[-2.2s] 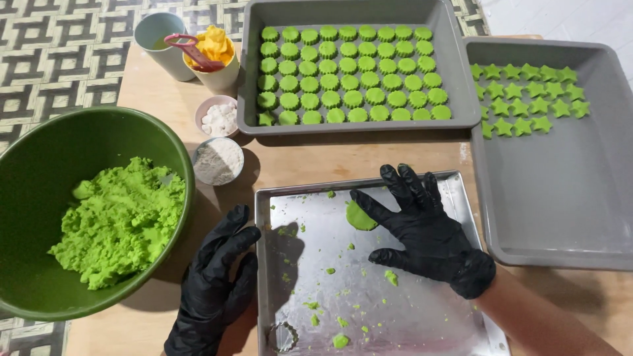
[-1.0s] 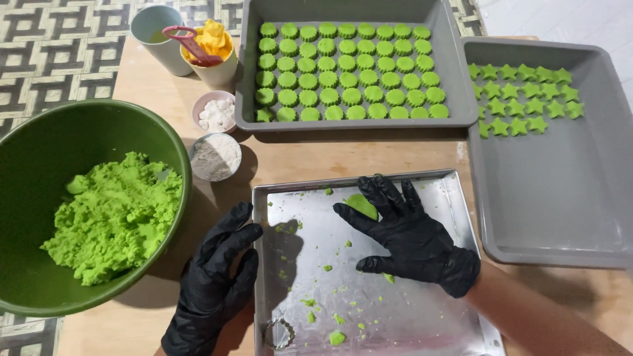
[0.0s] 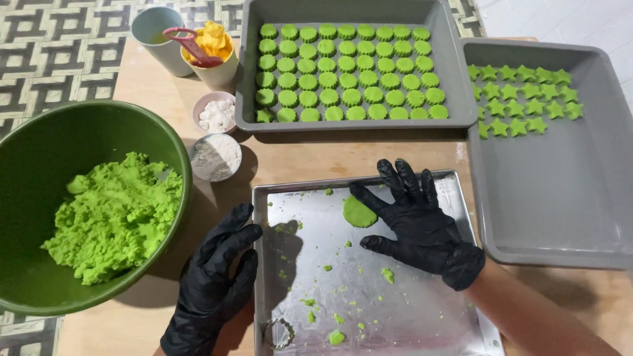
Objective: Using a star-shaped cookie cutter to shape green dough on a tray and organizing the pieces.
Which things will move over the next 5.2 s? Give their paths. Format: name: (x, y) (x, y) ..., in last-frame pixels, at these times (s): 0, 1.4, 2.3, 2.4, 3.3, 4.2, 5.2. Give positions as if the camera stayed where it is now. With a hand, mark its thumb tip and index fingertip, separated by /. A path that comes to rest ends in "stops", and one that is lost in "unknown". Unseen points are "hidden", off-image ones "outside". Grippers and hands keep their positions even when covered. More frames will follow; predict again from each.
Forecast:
right hand: (360, 242)/(356, 187) (357, 257)/(346, 199) (355, 247)/(347, 193) (356, 248)/(348, 193) (360, 244)/(354, 189) (356, 256)/(345, 200) (355, 257)/(345, 199)

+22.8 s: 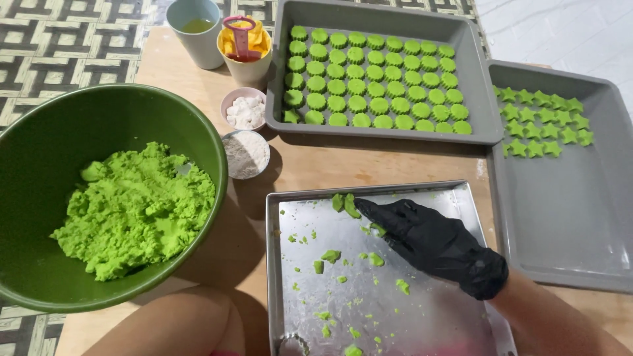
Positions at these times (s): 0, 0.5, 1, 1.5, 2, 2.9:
flat piece of green dough: (378, 229) (379, 229) (432, 248) (427, 295) (423, 300) hidden
star-shaped cookie cutter: hidden hidden (428, 250) (422, 297) (419, 299) (421, 286)
right hand: (379, 239)/(360, 203) (386, 238)/(366, 204) (431, 257)/(422, 208) (424, 299)/(418, 258) (420, 314)/(424, 258) (413, 295)/(398, 249)

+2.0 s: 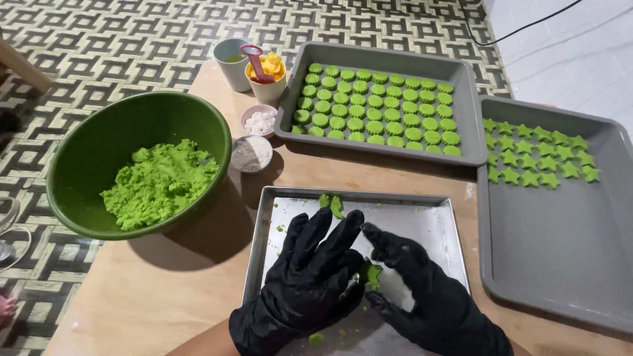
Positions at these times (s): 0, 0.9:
left hand: (361, 279)/(357, 259) (362, 296)/(368, 266)
right hand: (372, 292)/(373, 234) (372, 279)/(362, 235)

